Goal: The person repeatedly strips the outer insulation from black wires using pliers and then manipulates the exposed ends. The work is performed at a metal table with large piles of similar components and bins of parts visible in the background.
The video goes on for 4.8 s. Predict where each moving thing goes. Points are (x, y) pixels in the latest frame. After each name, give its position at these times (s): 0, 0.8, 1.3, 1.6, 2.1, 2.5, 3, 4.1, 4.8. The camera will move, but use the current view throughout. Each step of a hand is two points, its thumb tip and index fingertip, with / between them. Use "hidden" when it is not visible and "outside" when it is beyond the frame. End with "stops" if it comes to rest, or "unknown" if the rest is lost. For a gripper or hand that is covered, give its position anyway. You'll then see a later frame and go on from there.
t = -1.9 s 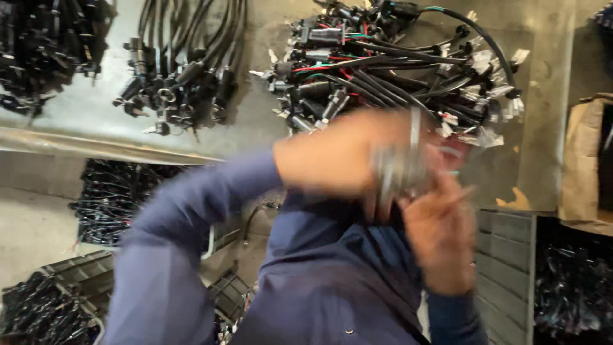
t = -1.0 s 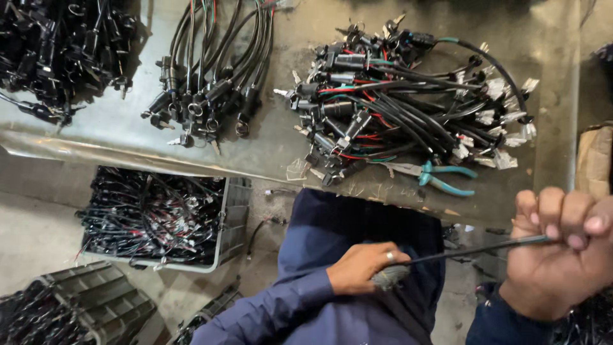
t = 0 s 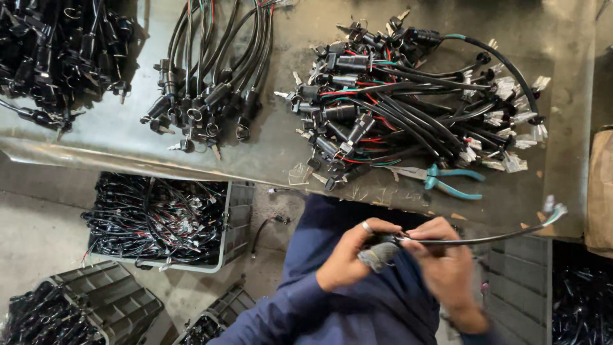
teal-handled needle-nose pliers: (432, 176) (432, 176) (432, 176) (432, 176) (432, 176) (432, 176) (461, 242) (416, 238) (404, 247)
black key switch with cable: (450, 242) (437, 236) (407, 197) (418, 217) (433, 230) (403, 186) (388, 174) (405, 181) (407, 194)
left hand: (392, 254)/(395, 230) (374, 272)/(397, 241) (378, 234)/(381, 221) (392, 253)/(390, 232) (408, 265)/(408, 245) (384, 231)/(383, 222) (365, 220)/(367, 204) (380, 239)/(380, 218) (363, 244)/(367, 218)
right hand: (408, 242)/(414, 236) (397, 250)/(399, 246) (390, 255)/(385, 235) (398, 267)/(395, 243) (410, 267)/(404, 252) (418, 223)/(435, 195) (434, 261)/(442, 242) (429, 260)/(421, 230) (407, 259)/(407, 245)

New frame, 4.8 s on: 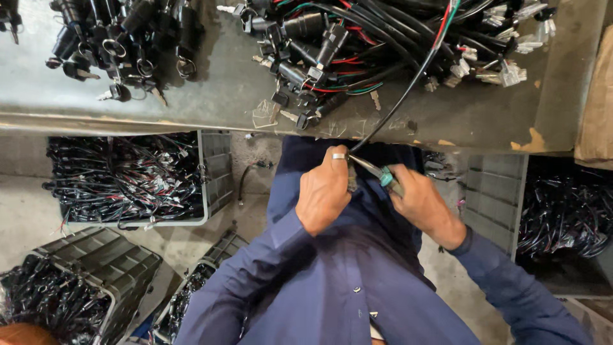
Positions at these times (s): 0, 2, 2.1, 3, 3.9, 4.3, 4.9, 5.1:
teal-handled needle-nose pliers: (385, 177) (449, 95) stops
black key switch with cable: (388, 117) (148, 5) stops
black key switch with cable: hidden outside (406, 75) (458, 172) (452, 155) (451, 171) (418, 92) (419, 115)
left hand: (341, 179)/(342, 150) outside (350, 148)/(377, 109) (386, 208)/(392, 191) (372, 186)/(380, 151) (372, 199)/(392, 165) (365, 163)/(365, 138) (375, 175)/(376, 149)
right hand: (388, 187)/(388, 173) (418, 151)/(422, 123) (457, 139)/(414, 99) outside (414, 167)/(423, 156) (390, 184)/(397, 177) (374, 187)/(373, 154) (381, 182)/(378, 165)

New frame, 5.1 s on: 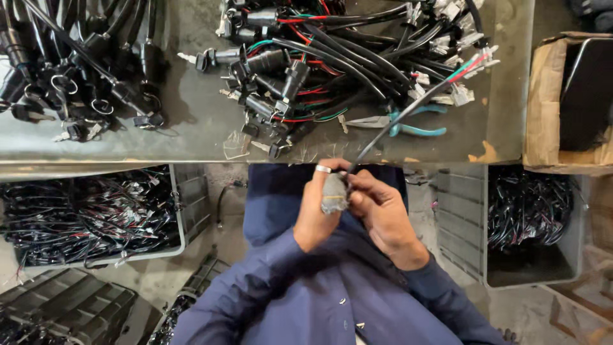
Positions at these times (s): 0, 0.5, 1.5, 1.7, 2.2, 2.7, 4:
teal-handled needle-nose pliers: (395, 123) (395, 123) (376, 196) (380, 184) (370, 191) (367, 200) (388, 128)
black key switch with cable: (383, 131) (444, 146) (415, 151) (361, 136) (365, 132) (366, 138) hidden
left hand: (349, 190)/(347, 166) (351, 180)/(351, 171) (324, 181)/(346, 178) (337, 194)/(337, 169) (343, 191)/(338, 179) (323, 185)/(321, 173) unknown
right hand: (355, 197)/(351, 180) (362, 213)/(364, 183) (380, 200)/(367, 175) (387, 201)/(375, 168) (388, 211)/(374, 181) (371, 206)/(371, 194) (407, 147)/(403, 127)

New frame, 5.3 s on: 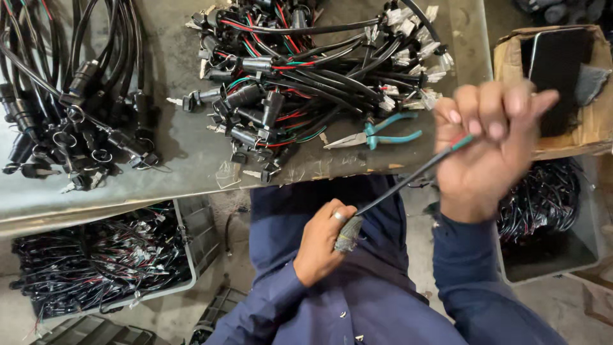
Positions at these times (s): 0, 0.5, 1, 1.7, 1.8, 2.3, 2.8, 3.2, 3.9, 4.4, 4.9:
teal-handled needle-nose pliers: (371, 136) (371, 136) (371, 136) (371, 136) (371, 136) (371, 136) (373, 153) (354, 207) (357, 198) (356, 200) (351, 206)
black key switch with cable: (397, 188) (401, 178) (397, 187) (372, 128) (374, 132) (397, 168) (350, 134) (364, 154) (348, 146) stops
left hand: (356, 226)/(356, 210) (344, 227)/(338, 192) (348, 225)/(342, 191) (332, 178)/(330, 164) (332, 180)/(330, 161) (360, 196)/(354, 172) (326, 189)/(320, 171) (327, 193)/(331, 174) (328, 208)/(322, 177) (326, 203)/(322, 189) (310, 205)/(305, 184)
right hand: (517, 107)/(490, 120) (368, 204)/(364, 195) (360, 211)/(360, 200) (351, 201)/(342, 176) (346, 206)/(341, 177) (355, 199)/(347, 187) (380, 167)/(396, 144) (368, 235)/(356, 201) (373, 215)/(359, 181) (368, 214)/(354, 191) (355, 218)/(355, 201)

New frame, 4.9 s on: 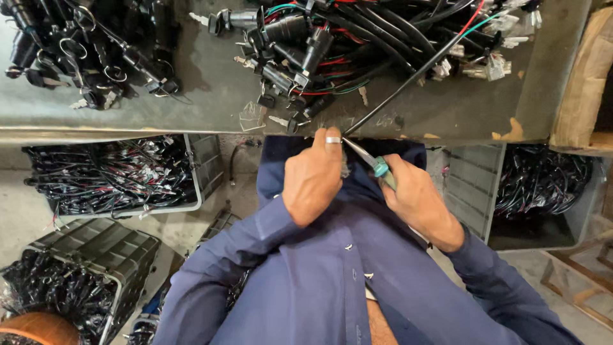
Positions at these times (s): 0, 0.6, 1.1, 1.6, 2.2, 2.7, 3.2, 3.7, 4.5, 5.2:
teal-handled needle-nose pliers: (380, 168) (376, 173) (418, 106) (405, 93) stops
black key switch with cable: (391, 98) (386, 110) (103, 19) hidden hidden hidden hidden hidden hidden hidden
black key switch with cable: hidden hidden hidden hidden (435, 143) (448, 127) (437, 144) (449, 131) (438, 135) (403, 87)
left hand: (333, 159)/(332, 136) (345, 175)/(355, 142) (166, 88)/(90, 29) outside (382, 183)/(389, 159) (371, 176)/(380, 158) (369, 165)/(379, 138) (376, 166)/(385, 128) (377, 168)/(385, 140) (360, 144)/(360, 114)
right hand: (379, 179)/(382, 160) (366, 176)/(367, 159) (412, 137)/(427, 104) (420, 129)/(425, 123) outside/(581, 76) (526, 88)/(466, 101) (390, 159)/(393, 148) (392, 149)/(404, 135) (394, 155)/(426, 119) (365, 171)/(365, 134)

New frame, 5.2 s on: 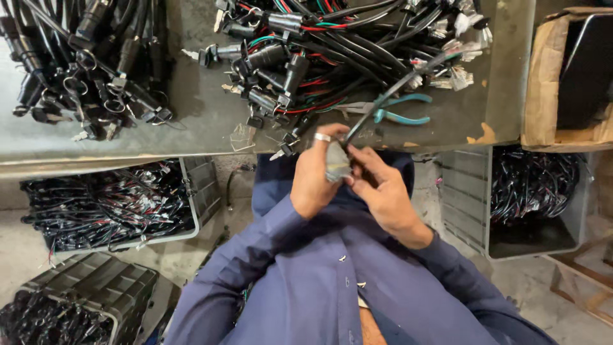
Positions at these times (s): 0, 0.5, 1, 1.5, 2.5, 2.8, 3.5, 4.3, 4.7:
teal-handled needle-nose pliers: (379, 109) (379, 109) (405, 141) (384, 177) (375, 172) (369, 174) (361, 183) (383, 113) (383, 113)
black key switch with cable: (376, 105) (423, 131) (369, 97) (398, 149) (365, 112) (363, 112) hidden hidden hidden
black key switch with cable: (335, 26) (335, 26) (335, 26) (335, 26) (335, 26) (335, 26) (335, 26) (324, 19) (427, 141)
left hand: (343, 158)/(341, 131) (361, 155)/(368, 139) (334, 135)/(337, 131) (355, 192)/(365, 157) (341, 176)/(338, 159) (326, 180)/(324, 153) (336, 189)/(333, 157) (284, 52)/(279, 15) (362, 183)/(377, 166)
right hand: (349, 182)/(347, 149) (365, 169)/(360, 153) (398, 152)/(414, 133) (385, 180)/(380, 160) (383, 185)/(371, 161) (374, 186)/(369, 168) (350, 186)/(355, 170) (394, 138)/(396, 112) (526, 54)/(434, 52)

